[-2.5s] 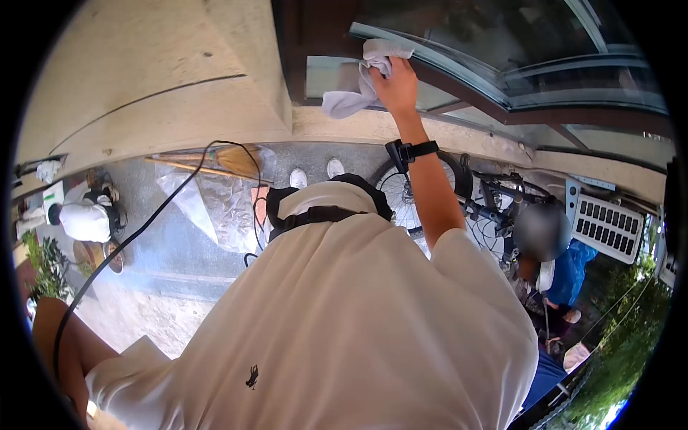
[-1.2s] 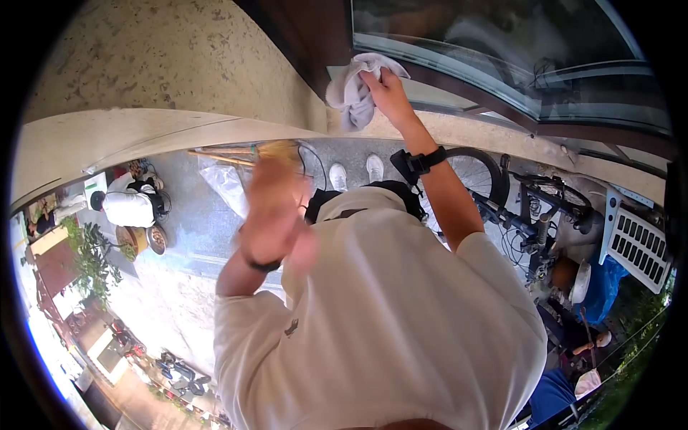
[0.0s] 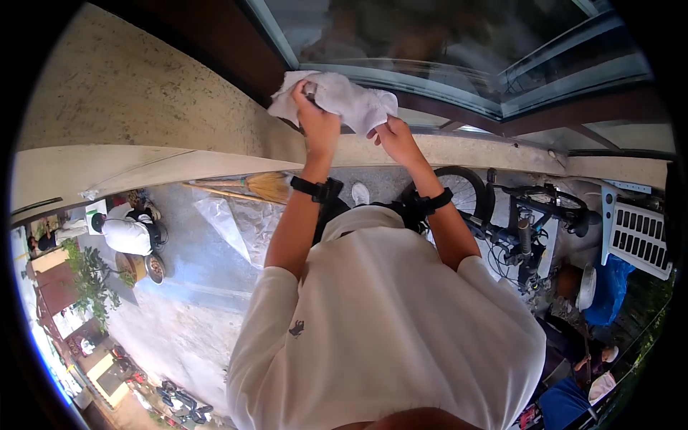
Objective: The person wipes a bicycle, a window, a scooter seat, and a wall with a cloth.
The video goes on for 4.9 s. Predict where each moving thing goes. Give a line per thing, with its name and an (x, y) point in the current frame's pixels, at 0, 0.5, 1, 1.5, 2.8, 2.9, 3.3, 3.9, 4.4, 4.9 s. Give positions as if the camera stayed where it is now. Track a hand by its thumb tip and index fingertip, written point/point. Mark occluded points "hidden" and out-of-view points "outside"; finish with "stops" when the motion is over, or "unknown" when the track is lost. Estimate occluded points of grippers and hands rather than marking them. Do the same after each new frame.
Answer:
light gray cloth: (338, 100) (293, 34) (276, 55) (269, 73) (216, 56) (241, 76) (301, 65) (297, 112) (265, 52) (410, 111)
left hand: (335, 91)/(310, 76) (339, 44)/(326, 22) (271, 28)/(248, 25) (249, 51)/(232, 53) (206, 41)/(184, 33) (233, 61)/(213, 55) (307, 70)/(296, 42) (282, 118)/(274, 107) (261, 82)/(225, 63) (374, 159)/(375, 130)
right hand: (373, 121)/(368, 122) (525, 136)/(525, 134) (563, 125)/(580, 128) (583, 110)/(584, 112) (570, 123)/(569, 126) (548, 126)/(550, 130) (337, 148)/(332, 142) (317, 130)/(321, 114) (277, 48)/(288, 21) (417, 93)/(420, 90)

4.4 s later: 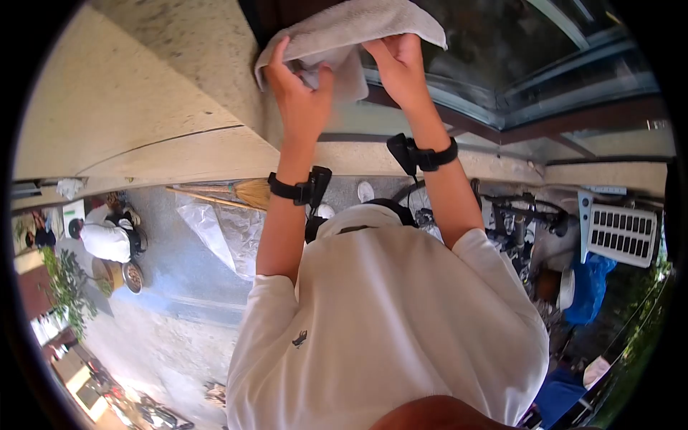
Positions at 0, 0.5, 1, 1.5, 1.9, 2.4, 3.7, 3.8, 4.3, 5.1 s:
light gray cloth: (344, 41) (434, 117) (425, 90) (398, 104) (443, 119) (445, 125) (411, 124) (401, 117) (333, 98) (444, 134)
left hand: (329, 67)/(297, 42) (394, 159)/(394, 134) (420, 119)/(422, 113) (387, 89)/(382, 91) (433, 115)/(426, 111) (457, 132)/(453, 126) (366, 107)/(376, 107) (362, 108)/(368, 103) (320, 100)/(342, 92) (429, 141)/(434, 137)
right hand: (362, 40)/(373, 19) (442, 102)/(443, 100) (496, 81)/(505, 78) (449, 118)/(442, 123) (498, 136)/(494, 134) (483, 142)/(478, 145) (453, 120)/(452, 121) (438, 116)/(437, 115) (348, 101)/(346, 97) (461, 142)/(470, 146)

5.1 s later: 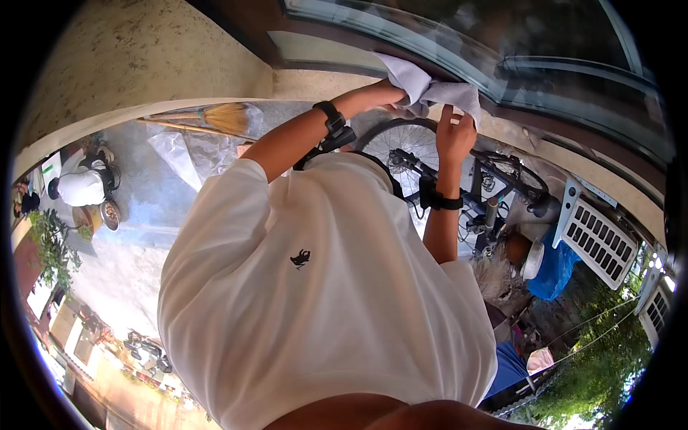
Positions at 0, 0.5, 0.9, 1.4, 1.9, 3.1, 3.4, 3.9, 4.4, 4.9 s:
light gray cloth: (428, 90) (374, 94) (366, 76) (539, 91) (369, 37) (291, 26) (314, 32) (498, 115) (526, 107) (435, 72)
left hand: (406, 95)/(415, 91) (351, 104)/(367, 75) (354, 70)/(367, 57) (335, 63)/(337, 18) (276, 23)/outside (243, 51)/(256, 37) (290, 49)/(273, 33) (434, 128)/(442, 119) (512, 130)/(510, 91) (429, 114)/(439, 86)
right hand: (446, 106)/(456, 111) (412, 80)/(422, 70) (372, 95)/(390, 62) (544, 86)/(569, 89) (355, 48)/(375, 23) (267, 37)/(280, 11) (300, 47)/(303, 27) (494, 111)/(511, 103) (503, 99)/(524, 95) (408, 85)/(420, 74)

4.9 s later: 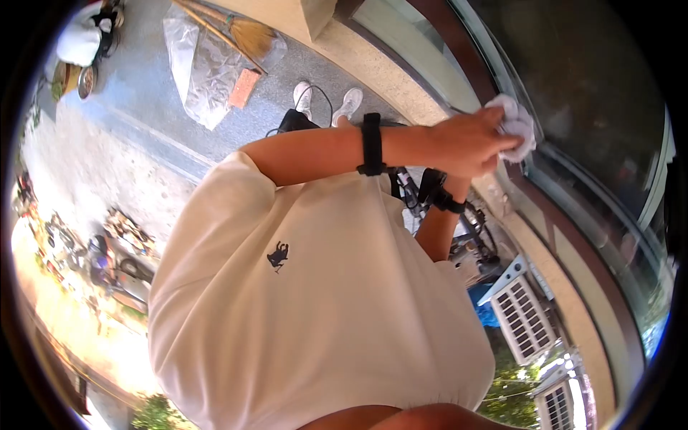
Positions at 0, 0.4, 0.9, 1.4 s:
light gray cloth: (513, 127) (488, 128) (444, 116) (403, 121)
left hand: (490, 155)/(513, 141) (464, 161)/(493, 147) (433, 119)/(446, 105) (400, 119)/(401, 116)
right hand: (481, 118)/(494, 116) (469, 119)/(494, 120) (428, 113)/(446, 122) (387, 131)/(404, 130)

